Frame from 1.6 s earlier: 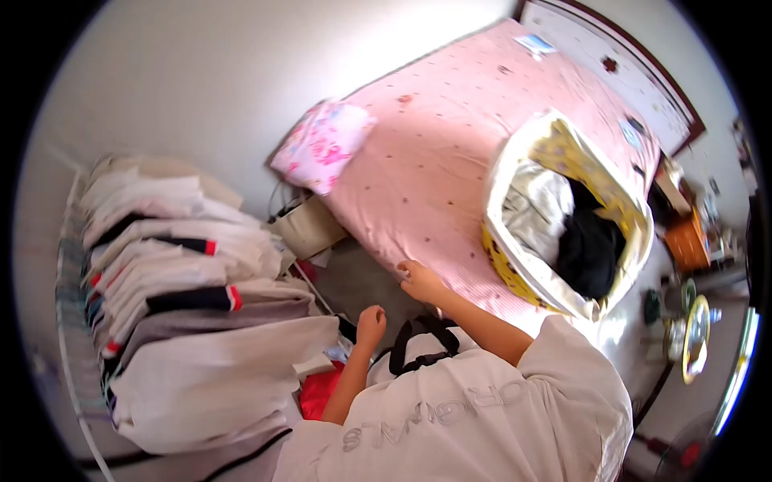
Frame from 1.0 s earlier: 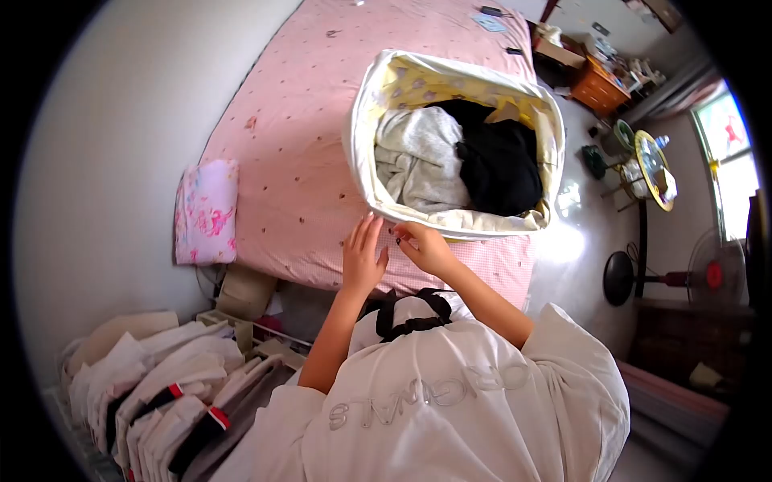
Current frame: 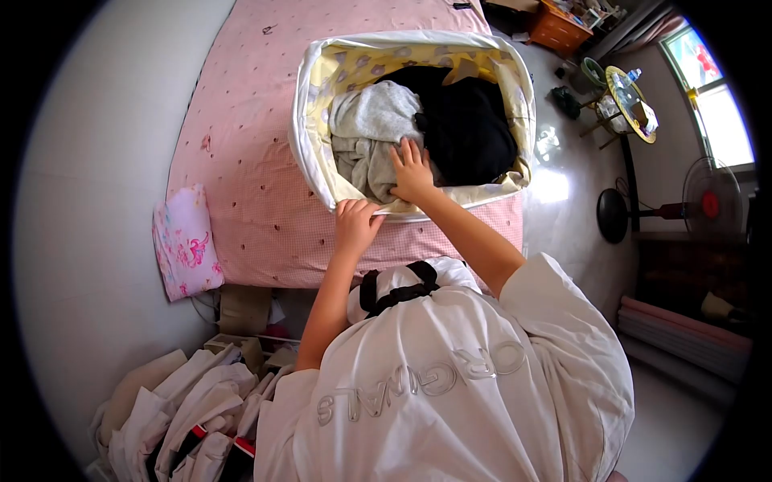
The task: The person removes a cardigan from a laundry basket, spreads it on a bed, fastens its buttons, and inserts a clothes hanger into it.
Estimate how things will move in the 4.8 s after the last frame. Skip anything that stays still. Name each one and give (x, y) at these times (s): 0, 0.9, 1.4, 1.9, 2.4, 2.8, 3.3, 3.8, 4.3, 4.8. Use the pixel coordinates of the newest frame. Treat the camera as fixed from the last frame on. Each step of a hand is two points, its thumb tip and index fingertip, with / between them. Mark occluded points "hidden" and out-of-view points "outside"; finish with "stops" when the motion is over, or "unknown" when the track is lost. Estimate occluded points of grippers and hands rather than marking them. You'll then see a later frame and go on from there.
light gray knit cardigan: (375, 139) (450, 86) (438, 135) (431, 134) (462, 100) (406, 123) (390, 191) (396, 193) (327, 242) (288, 258)
left hand: (383, 217)/(377, 210) (380, 223)/(377, 208) (383, 221)/(379, 210) (380, 224)/(377, 211) (376, 135)/(346, 109) (279, 155)/(281, 120) (343, 263)/(338, 234) (343, 226)/(333, 207) (235, 336)/(225, 329) (202, 360)/(196, 351)
right hand: (394, 188)/(393, 146) (548, 18)/(558, 14) (542, 147)/(564, 132) (488, 94)/(490, 91) (462, 10)/(458, 8) (486, 75)/(487, 67) (475, 202)/(500, 156) (494, 213)/(512, 183) (376, 263)/(376, 204) (344, 206)/(330, 170)

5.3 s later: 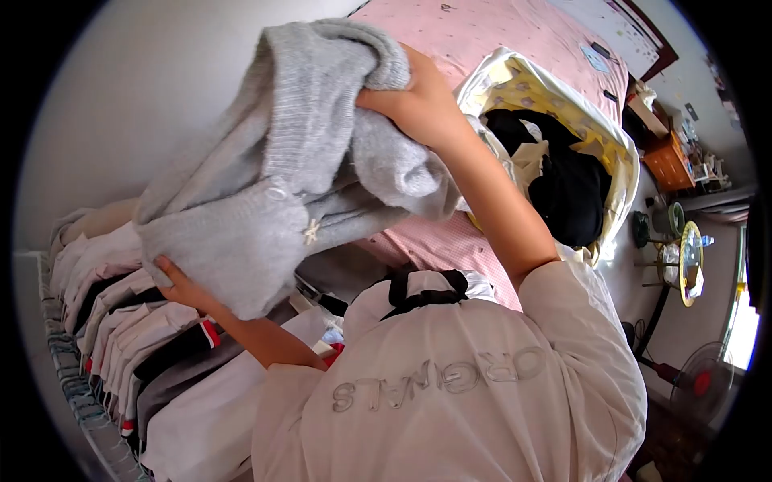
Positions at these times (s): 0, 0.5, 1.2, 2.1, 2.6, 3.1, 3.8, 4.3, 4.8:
light gray knit cardigan: (296, 169) (262, 167) (236, 158) (332, 131) (291, 103) (326, 129) (320, 124) (310, 118) (305, 115)
left hand: (158, 257)/(156, 252) (174, 239)/(173, 233) (188, 221)/(188, 214) (264, 206)/(260, 191) (233, 108)/(226, 109) (314, 181)/(306, 173) (307, 115)/(303, 112) stops
right hand: (354, 99)/(351, 55) (303, 103)/(304, 74) (291, 83)/(289, 55) (440, 93)/(437, 81) (354, 28)/(355, 14) (403, 163)/(423, 159) (322, 119)/(325, 113) (310, 115)/(312, 111) (310, 109)/(311, 106)

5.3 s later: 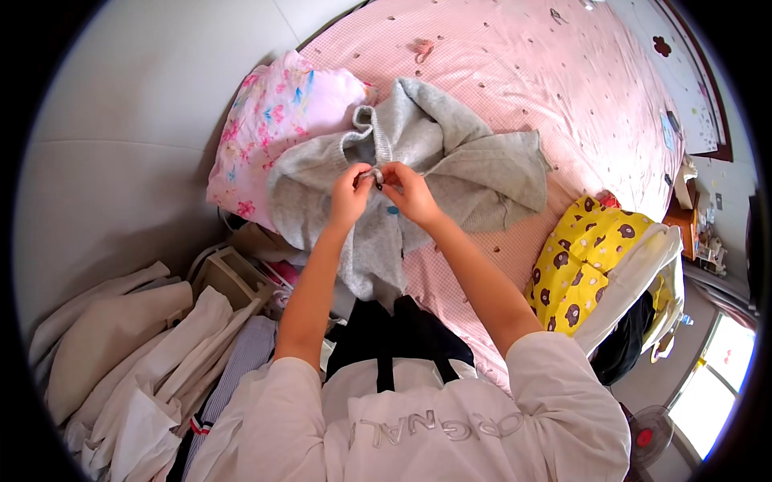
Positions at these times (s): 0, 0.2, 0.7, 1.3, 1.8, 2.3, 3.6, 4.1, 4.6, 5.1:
light gray knit cardigan: (388, 183) (390, 185) (390, 184) (397, 176) (391, 170) (375, 177) (385, 196) (389, 203) (384, 204) (391, 206)
left hand: (369, 177)/(370, 170) (374, 177)/(375, 169) (366, 196)/(366, 186) (300, 118)/(287, 120) (316, 169)/(284, 154) (357, 276)/(355, 272) (361, 266)/(365, 259) (383, 300)/(388, 296) (381, 317)/(387, 315) (411, 302)/(394, 291)
right hand: (383, 187)/(387, 174) (387, 182)/(389, 166) (400, 197)/(398, 181) (507, 187)/(516, 162) (444, 269)/(457, 250) (479, 223)/(476, 219) (480, 247)/(478, 243) (505, 238)/(499, 238) (505, 260)/(500, 259) (510, 238)/(507, 237)

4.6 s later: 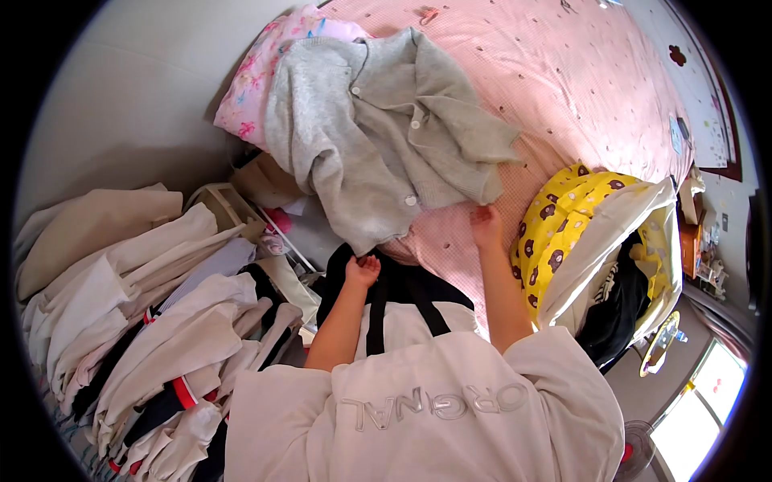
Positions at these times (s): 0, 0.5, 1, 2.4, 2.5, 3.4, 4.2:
light gray knit cardigan: (374, 135) (378, 134) (385, 131) (364, 90) (361, 86) (359, 84) (376, 92)
left hand: (358, 251)/(365, 250) (389, 232)/(373, 219) (405, 233)/(393, 213) (279, 55)/(263, 52) (290, 48)/(270, 40) (310, 50)/(310, 31) (326, 47)/(318, 48)
right hand: (490, 207)/(485, 205) (497, 186)/(494, 185) (473, 203)/(474, 203) (472, 35)/(481, 18) (419, 40)/(435, 19) (375, 57)/(387, 36) (379, 179)/(390, 174)

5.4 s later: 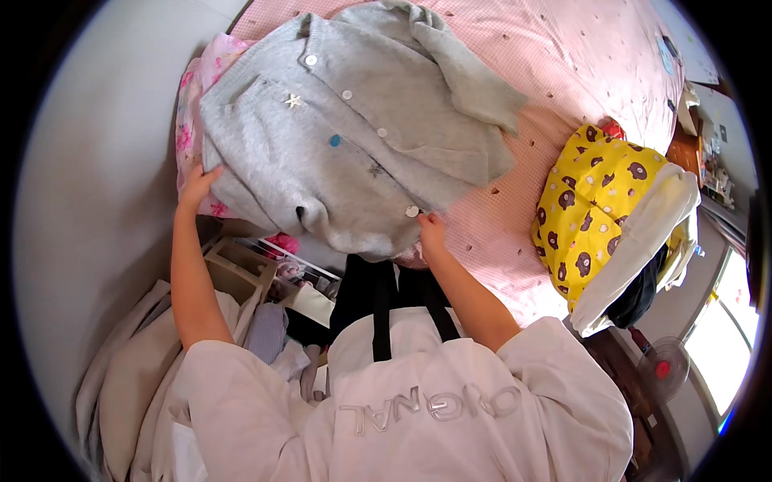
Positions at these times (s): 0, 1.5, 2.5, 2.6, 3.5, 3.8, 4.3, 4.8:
light gray knit cardigan: (350, 130) (357, 132) (358, 126) (356, 130) (359, 128) (356, 132) (351, 131) (334, 163)
left hand: (219, 165)/(215, 154) (308, 49)/(302, 59) (304, 76)/(288, 49) (313, 84)/(302, 53) (273, 66)/(265, 74) (260, 70)/(237, 65) (226, 93)/(204, 85) (303, 258)/(277, 246)
right hand: (419, 214)/(418, 218) (446, 234)/(446, 220) (486, 123)/(498, 103) (453, 174)/(457, 150) (443, 233)/(443, 223) (429, 237)/(434, 227) (457, 207)/(466, 203) (442, 242)/(451, 230)

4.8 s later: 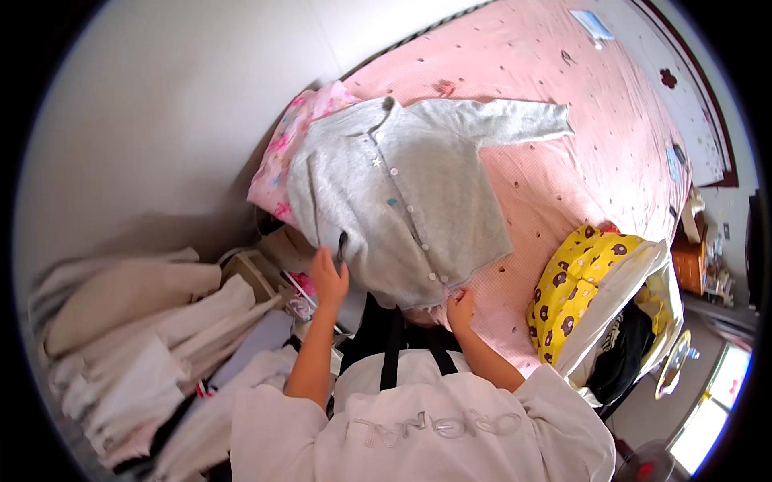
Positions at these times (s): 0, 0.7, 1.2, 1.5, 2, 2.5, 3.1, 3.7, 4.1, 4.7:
white clothes hanger: hidden hidden hidden hidden hidden outside outside outside (433, 438) (415, 377)
left hand: (343, 265)/(328, 247) (366, 387)/(362, 380) (345, 460)/(339, 456) outside outside outside outside outside (391, 463)/(393, 457) (373, 418)/(376, 417)
right hand: (452, 296)/(461, 289) (417, 342)/(416, 331) (359, 447)/(349, 444) outside outside outside outside outside/(446, 480) (519, 394)/(507, 387) (471, 332)/(476, 310)

